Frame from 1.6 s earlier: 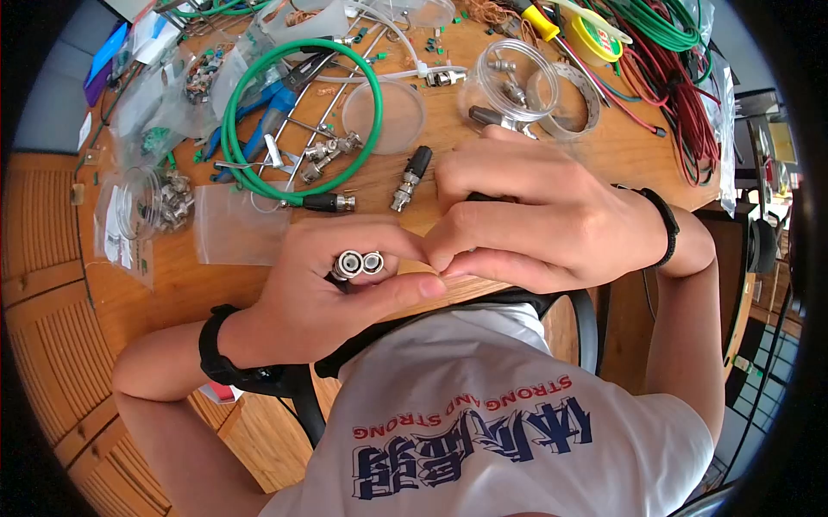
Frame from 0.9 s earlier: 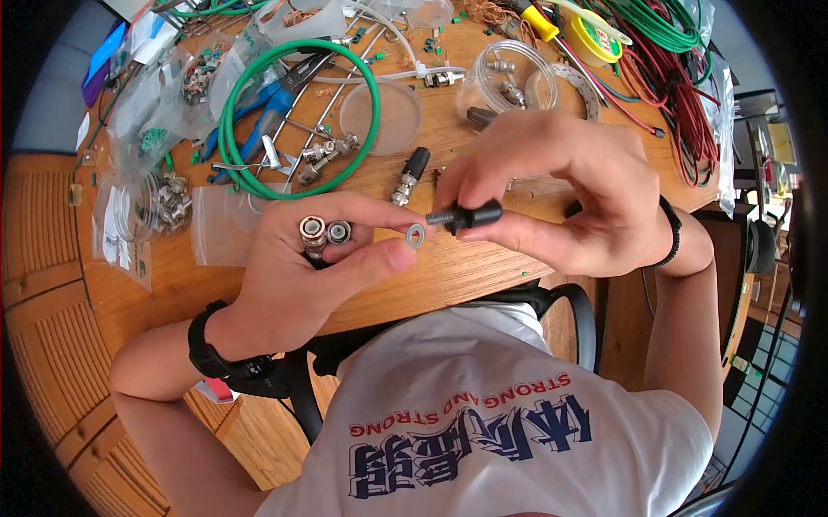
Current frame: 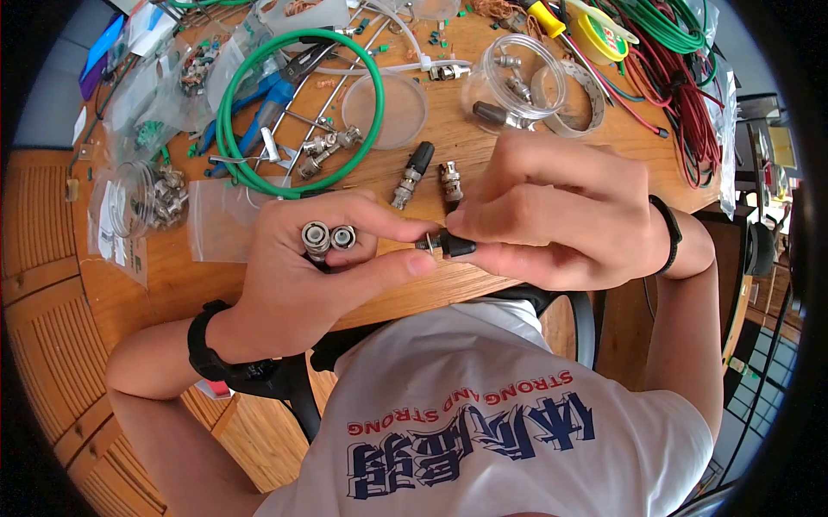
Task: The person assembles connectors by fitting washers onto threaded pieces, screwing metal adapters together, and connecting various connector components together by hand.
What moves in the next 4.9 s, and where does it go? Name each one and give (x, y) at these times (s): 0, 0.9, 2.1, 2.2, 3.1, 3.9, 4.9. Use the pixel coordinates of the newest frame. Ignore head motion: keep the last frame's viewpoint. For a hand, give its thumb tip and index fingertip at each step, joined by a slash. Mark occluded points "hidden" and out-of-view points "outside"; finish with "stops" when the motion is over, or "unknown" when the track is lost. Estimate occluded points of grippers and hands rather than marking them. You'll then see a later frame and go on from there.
black knob with threaded stud: (450, 243) (452, 249) (466, 259) (473, 249) (453, 268) (452, 269) (486, 171)
small metal washer: (430, 242) (437, 249) (454, 260) (459, 250) (442, 269) (441, 267) hidden
BNC connector with black boot and green stub: (316, 240) (318, 241) (339, 257) (339, 255) (338, 255) stops
short silver BNC plug: (343, 238) (344, 232) (363, 249) (363, 247) (362, 247) (362, 248) (361, 239)
left hand: (420, 266)/(424, 233) (418, 267)/(413, 237) (423, 291)/(434, 241) (420, 287)/(432, 236) (415, 289)/(410, 261) (418, 286)/(417, 257) (393, 269)/(418, 243)
right hand: (476, 253)/(475, 228) (466, 266)/(474, 227) (507, 257)/(496, 234) (510, 250)/(500, 226) (482, 241)/(487, 243) (484, 251)/(482, 248) (503, 193)/(520, 168)

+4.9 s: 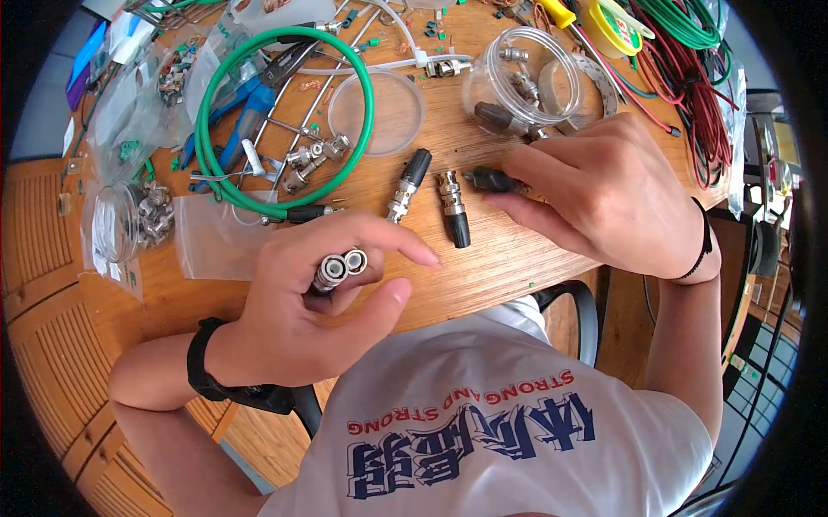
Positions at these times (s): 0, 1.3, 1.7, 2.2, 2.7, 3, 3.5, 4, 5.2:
black knob with threaded stud: (490, 181) (477, 139) stops
BNC connector with black boot and green stub: (330, 273) (335, 281) (341, 285) (341, 284) (342, 284) (338, 278) (343, 277) (350, 277) (350, 277)
short silver BNC plug: (354, 261) (391, 271) (410, 279) (419, 267) (419, 273) (416, 257) (410, 254) (420, 282) (423, 269)
short silver BNC plug: hidden (499, 229) (463, 283) (451, 265) (450, 268) (479, 259) (518, 222) (610, 106) (612, 126)
left hand: (390, 292)/(415, 265) (409, 301)/(377, 253) (425, 319)/(419, 267) (419, 289)/(435, 242) (401, 287)/(397, 261) (405, 279)/(401, 243) (404, 274)/(401, 228) (395, 280)/(394, 282) (408, 295)/(409, 262)
right hand: (508, 205)/(528, 178) (517, 232)/(522, 203) (495, 280)/(472, 256) (488, 278)/(469, 246) (494, 284)/(476, 249) (497, 275)/(491, 239) (530, 233)/(504, 188) (614, 145)/(593, 70) (619, 181)/(588, 76)

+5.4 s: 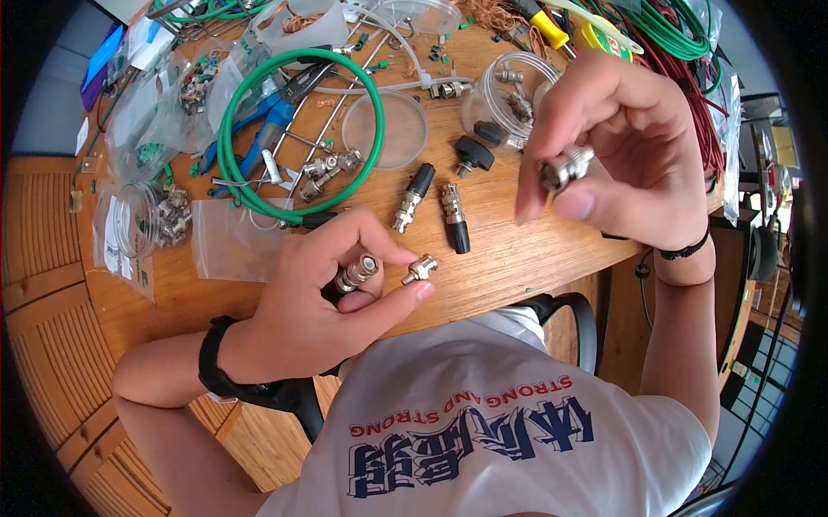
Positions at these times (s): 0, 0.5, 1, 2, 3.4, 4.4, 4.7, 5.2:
short silver BNC plug: (567, 168) (494, 227) (487, 223) stops
clear plastic jar: (515, 100) (515, 100) (515, 100) (515, 100) (535, 90) (534, 88) (527, 80) (532, 78)
left hand: (413, 296)/(401, 268) (401, 280)/(408, 256) (402, 288)/(407, 262) (401, 275)/(413, 246) (410, 288)/(406, 291) stops
right hand: (557, 211)/(558, 141) (517, 238)/(506, 215) (513, 292)/(458, 262) (484, 266)/(469, 239) (580, 95)/(570, 107) (527, 110)/(570, 110) (535, 98)/(571, 101) (525, 102)/(562, 97)

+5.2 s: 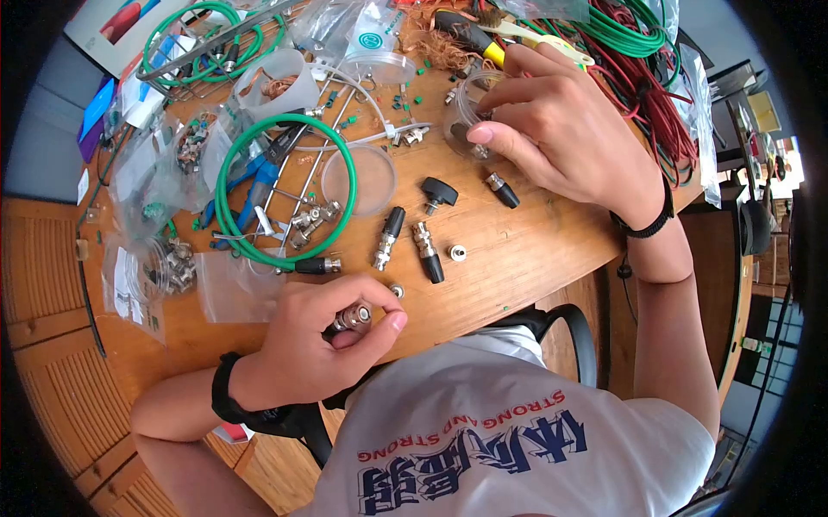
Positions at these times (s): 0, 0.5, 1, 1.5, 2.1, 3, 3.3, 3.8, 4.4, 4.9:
clear plastic jar: (476, 116) (473, 114) (474, 107) (474, 103) (480, 92) (477, 93) (484, 91) (487, 83) (498, 80) (484, 86)
right hand: (470, 141)/(512, 125) (486, 118)/(508, 108) (473, 133)/(502, 112) (481, 125)/(512, 111) (481, 125)/(518, 101) (511, 67)/(500, 57) (497, 78)/(491, 68) (503, 59)/(512, 59) (523, 58)/(526, 54) (506, 82)/(506, 64)

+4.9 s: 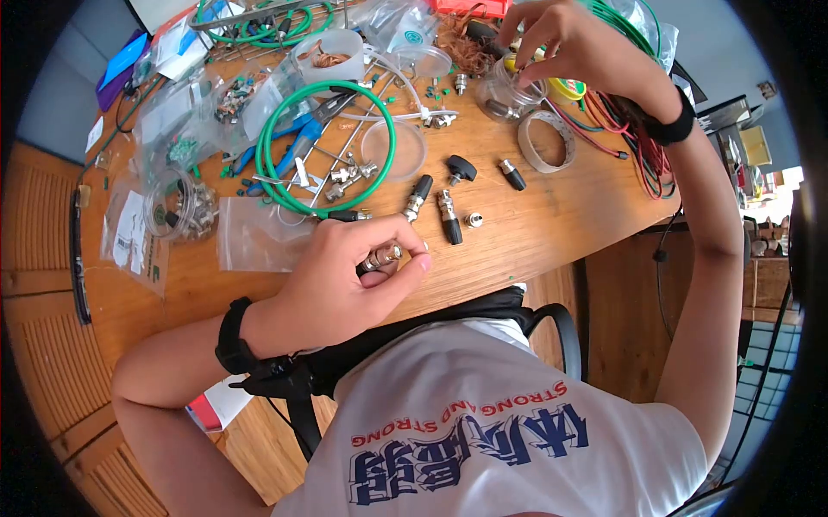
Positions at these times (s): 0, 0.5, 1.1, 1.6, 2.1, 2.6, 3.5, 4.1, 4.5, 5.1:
BNC connector with black boot and green stub: (379, 258) (394, 237) (405, 223) (408, 234) (392, 239) (389, 259) (399, 231) (395, 227) (393, 249) (391, 238)
silver BNC barrel adapter: (514, 62) (461, 181) (449, 199) (450, 211) (432, 222) (427, 239) (451, 210) (439, 218) (434, 221) (438, 197)
left hand: (421, 263)/(410, 265) (385, 250)/(402, 217) (405, 231)/(398, 200) (410, 249)/(404, 212) (411, 247)/(412, 224) (403, 260)/(404, 243) (405, 241)/(406, 220) (396, 236)/(406, 217) (413, 253)/(407, 225) (402, 245)/(397, 227)
right hand: (528, 85)/(528, 71) (475, 193)/(470, 163) (462, 210)/(450, 186) (455, 236)/(446, 196) (454, 234)/(444, 208) (451, 247)/(442, 222) (450, 228)/(437, 202) (449, 226)/(430, 200) (448, 236)/(433, 204) (454, 207)/(446, 178)

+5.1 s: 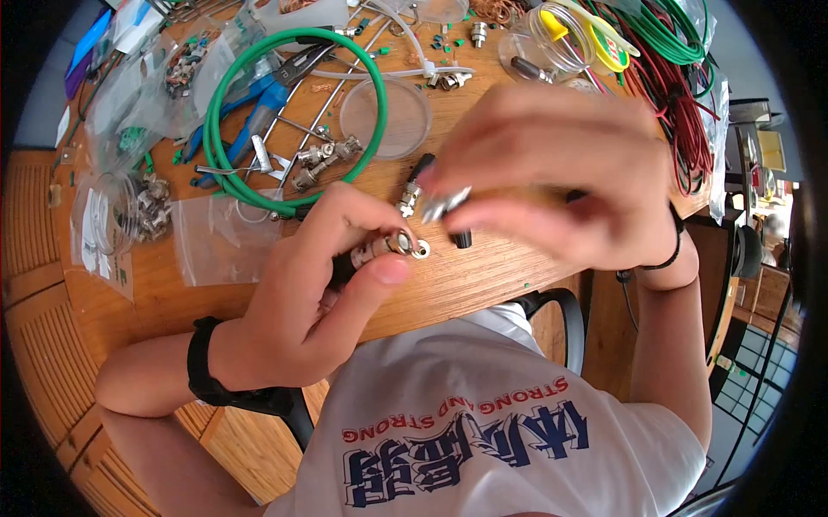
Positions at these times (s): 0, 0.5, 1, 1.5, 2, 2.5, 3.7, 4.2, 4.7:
BNC connector with black boot and green stub: (378, 251) (363, 268) (347, 287) (332, 280) (336, 274) (329, 272) (329, 264) (332, 271) (316, 276)
short silver BNC plug: hidden (492, 216) (492, 216) (492, 216) (490, 217) (496, 199) (445, 240) (439, 213) (437, 220)
silver BNC barrel adapter: (445, 204) (475, 88) (433, 291) (401, 232) (405, 236) (392, 226) (383, 216) (401, 229) (397, 239)
left hand: (392, 260)/(386, 234) (356, 264)/(384, 268) (420, 303)/(420, 257) (391, 249)/(404, 221) (387, 250)/(397, 212) (381, 239)/(383, 201) (384, 235)/(376, 198) (389, 247)/(382, 205) (391, 267)/(378, 218)
right hand: (468, 218)/(460, 177) (489, 125)/(474, 92) (466, 310)/(444, 285) (485, 162)/(467, 114) (508, 229)/(492, 201) (515, 203)/(496, 185) (461, 237)/(452, 219) (465, 234)/(441, 191) (461, 237)/(446, 199)

